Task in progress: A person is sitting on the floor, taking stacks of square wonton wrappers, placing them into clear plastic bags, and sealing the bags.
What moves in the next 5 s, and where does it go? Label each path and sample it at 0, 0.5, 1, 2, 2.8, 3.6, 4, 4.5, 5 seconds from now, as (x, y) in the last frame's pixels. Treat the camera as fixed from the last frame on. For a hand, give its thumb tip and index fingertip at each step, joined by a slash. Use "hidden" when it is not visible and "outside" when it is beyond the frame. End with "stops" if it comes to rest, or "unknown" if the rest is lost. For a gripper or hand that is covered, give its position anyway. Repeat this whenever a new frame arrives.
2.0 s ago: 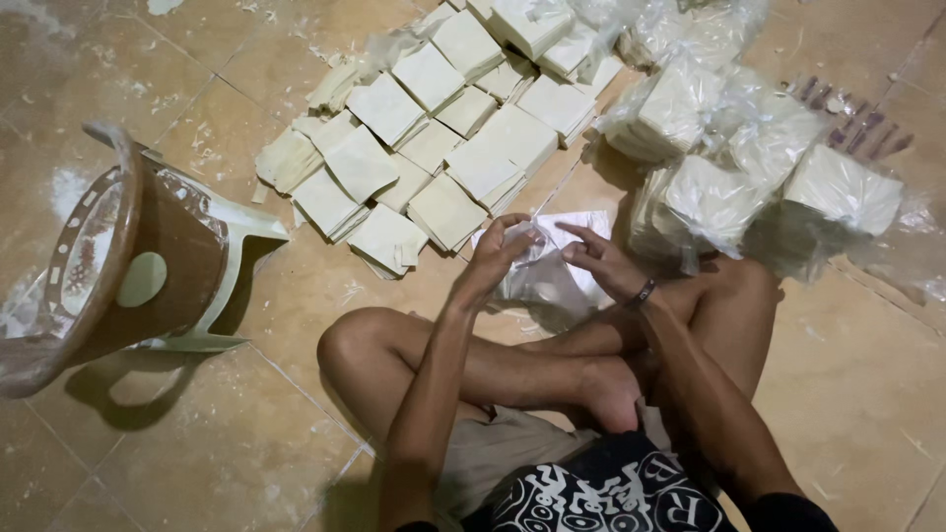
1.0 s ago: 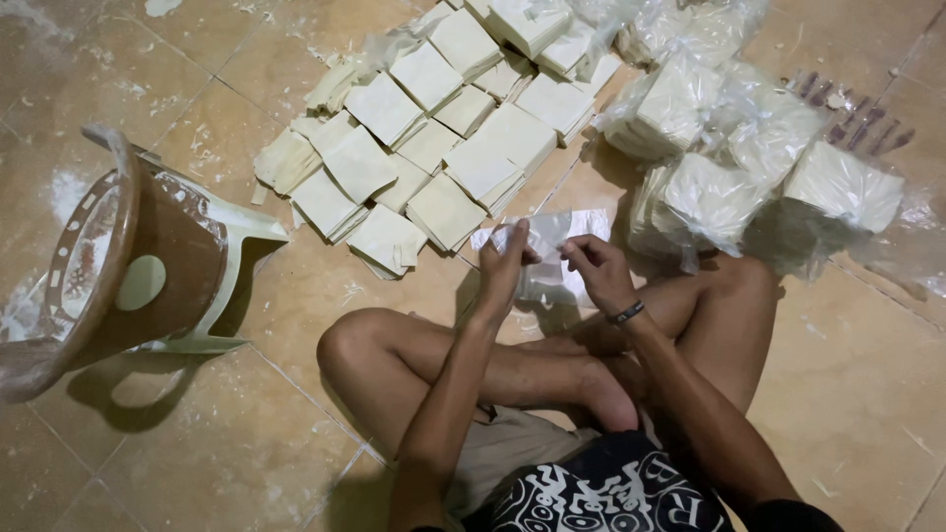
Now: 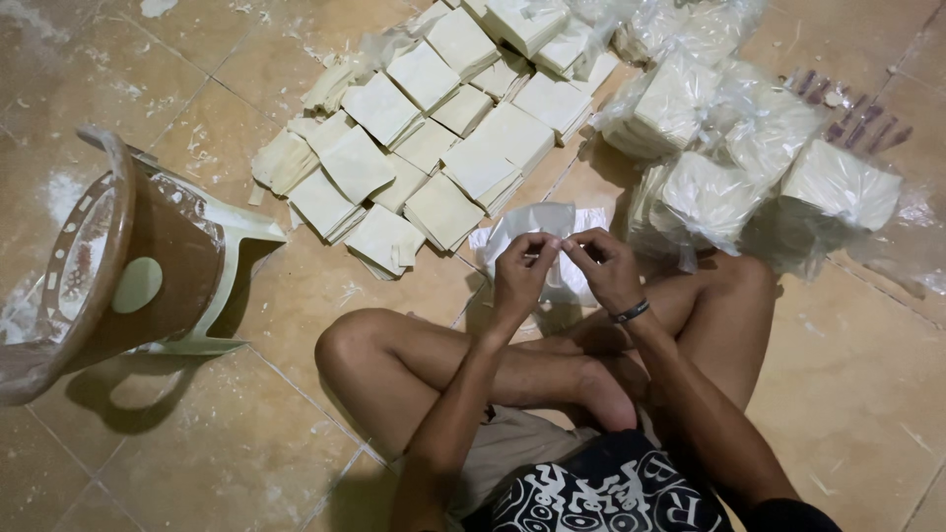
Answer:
clear plastic bag: (538, 251) (530, 245) (537, 240) (564, 282) (550, 277) (574, 248) (571, 263) (572, 255) (565, 249)
left hand: (555, 240)/(554, 243) (552, 247)/(550, 254) (521, 224)/(527, 245) (554, 249)/(547, 252) (544, 243)/(531, 261) (519, 252)/(500, 238) (580, 272)/(576, 223) (560, 236)/(554, 226) (522, 236)/(521, 231)
right hand: (563, 240)/(565, 238) (553, 259)/(574, 208) (563, 253)/(556, 252) (593, 234)/(621, 201) (572, 246)/(572, 242) (640, 221)/(639, 220) (596, 259)/(591, 261) (603, 215)/(612, 208) (611, 221)/(613, 221)

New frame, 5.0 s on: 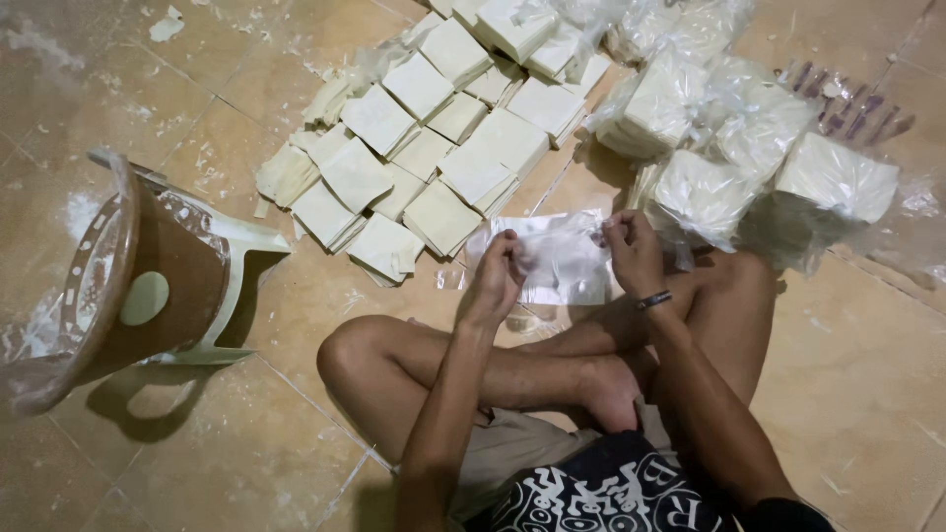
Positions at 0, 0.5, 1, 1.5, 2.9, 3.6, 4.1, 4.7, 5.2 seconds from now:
clear plastic bag: (562, 251) (551, 261) (573, 249) (541, 260) (537, 264) (546, 261) stops
left hand: (517, 240)/(516, 235) (533, 256)/(534, 246) (535, 239)/(542, 235) (584, 281)/(589, 273) (394, 255)/(381, 249) (340, 262)/(321, 251) (358, 252)/(346, 260) (357, 237)/(351, 253) (360, 238)/(350, 254)
right hand: (606, 222)/(608, 222) (571, 257)/(575, 238) (576, 247)/(573, 231) (567, 283)/(570, 272) (537, 236)/(551, 240) (469, 257)/(469, 251) (398, 257)/(420, 267) (425, 273)/(423, 284) (452, 267)/(444, 266)

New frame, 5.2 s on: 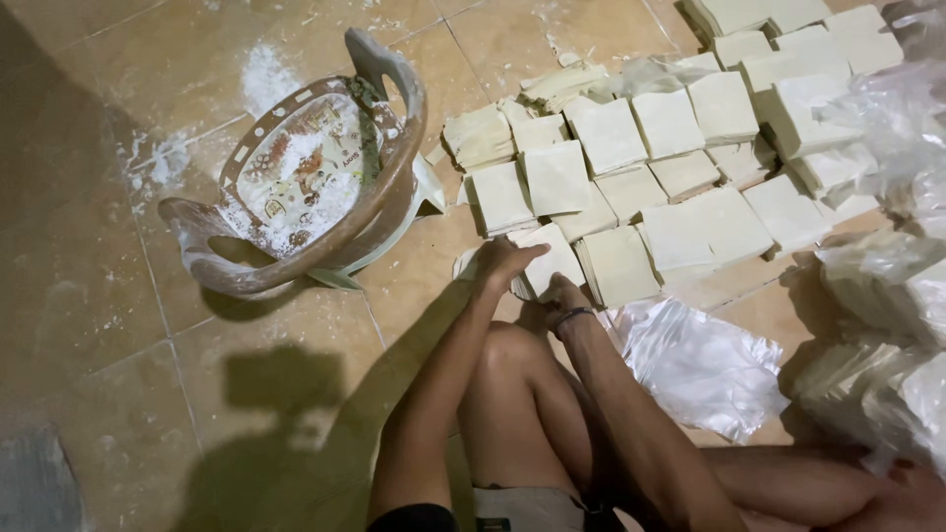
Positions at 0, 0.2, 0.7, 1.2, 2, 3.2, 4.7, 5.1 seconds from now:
clear plastic bag: (698, 366) (698, 366) (698, 366) (698, 366) (698, 366) (745, 383) (740, 391) (746, 395)
stack of square wonton wrappers: (548, 260) (549, 259) (569, 268) (720, 364) (829, 475) (828, 485) (728, 407) (746, 399)
left hand: (554, 250)/(520, 252) (561, 248)/(525, 256) (587, 265)/(542, 234) (788, 366)/(680, 335) (920, 488)/(840, 419) (788, 405)/(770, 401) (841, 468)/(835, 399) (856, 495)/(849, 448)
right hand: (581, 304)/(571, 297) (559, 280)/(558, 282) (607, 284)/(592, 297) (722, 357)/(719, 359) (818, 450)/(778, 422) (842, 479)/(812, 461) (694, 405)/(711, 392) (723, 415)/(724, 401)

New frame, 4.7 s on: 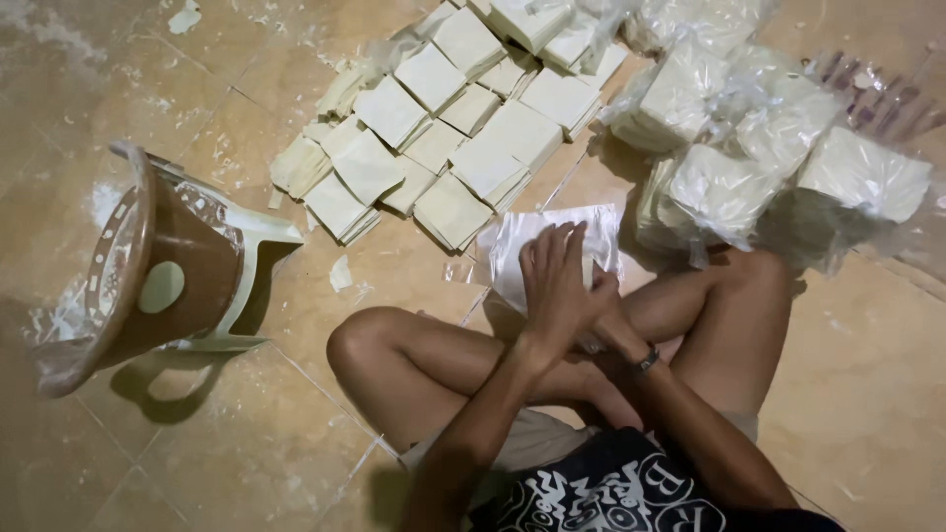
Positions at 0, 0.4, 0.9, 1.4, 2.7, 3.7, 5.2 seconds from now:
clear plastic bag: (554, 259) (587, 259) (598, 272) (558, 250) (552, 262) (545, 264) (543, 263)
stack of square wonton wrappers: (579, 276) (591, 262) (597, 255) (551, 233) (544, 240) (532, 241) (533, 240)
left hand: (611, 278)/(584, 228) (631, 292)/(610, 259) (621, 339)/(617, 342) (566, 308)/(552, 299) (550, 229)/(558, 230) (540, 242)/(538, 220) (562, 246)/(569, 248)
right hand: (552, 289)/(565, 271) (580, 284)/(578, 273) (611, 272)/(610, 266) (568, 219)/(552, 232) (574, 297)/(586, 295) (561, 257)/(555, 247) (558, 248)/(565, 229)

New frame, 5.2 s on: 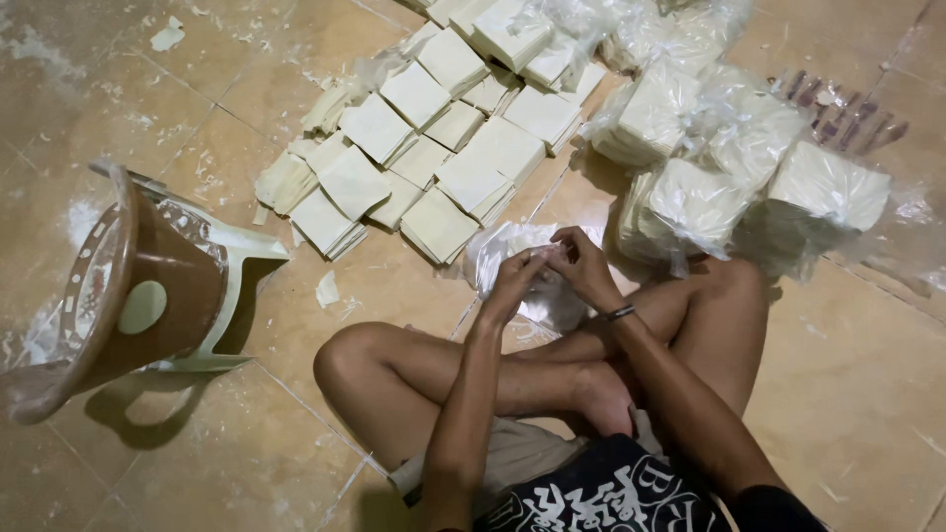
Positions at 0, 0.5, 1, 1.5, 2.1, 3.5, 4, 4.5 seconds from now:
stack of square wonton wrappers: (522, 250) (524, 249) (527, 249) (528, 249) (531, 257) (536, 251) stops
left hand: (550, 254)/(557, 256) (541, 246)/(550, 255) (553, 259)/(557, 267) (541, 259)/(538, 268) (537, 317)/(527, 327) (539, 265)/(547, 266) stops
right hand: (545, 257)/(552, 238) (553, 254)/(555, 252) (540, 263)/(553, 248) (547, 268)/(547, 262) (560, 241)/(564, 242) (541, 259)/(540, 253) (549, 256)/(550, 256) (564, 265)/(555, 260)

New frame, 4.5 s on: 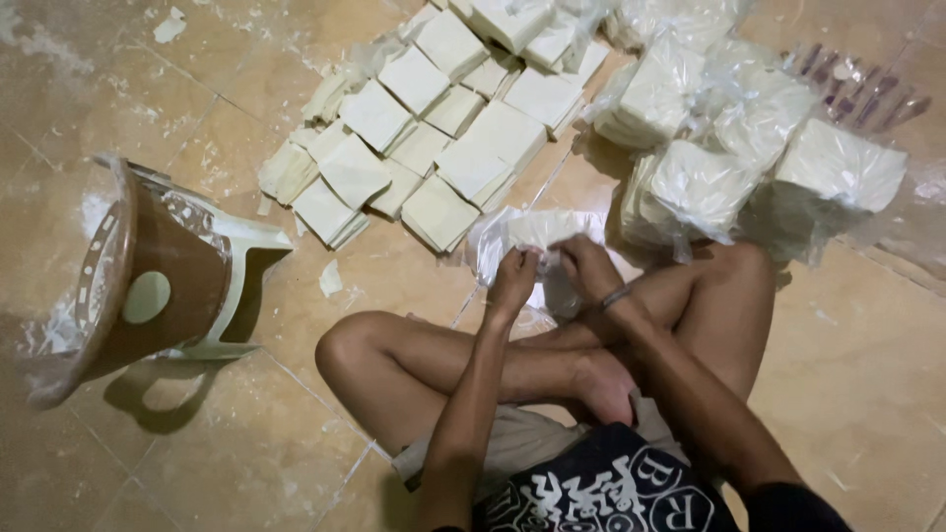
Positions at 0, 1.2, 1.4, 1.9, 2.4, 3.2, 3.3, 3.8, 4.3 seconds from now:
left hand: (536, 246)/(543, 256) (541, 260)/(544, 265) (555, 279)/(549, 261) (564, 311)/(551, 269) (538, 274)/(537, 272) (544, 270)/(536, 274) (542, 271)/(533, 274) (530, 276)/(521, 277) (525, 238)/(505, 250)
right hand: (563, 252)/(553, 247) (556, 269)/(548, 265) (562, 244)/(547, 266) (548, 267)/(547, 266) (541, 268)/(541, 270) (552, 272)/(548, 268) (550, 268)/(545, 264) (568, 261)/(559, 259) (545, 228)/(573, 237)

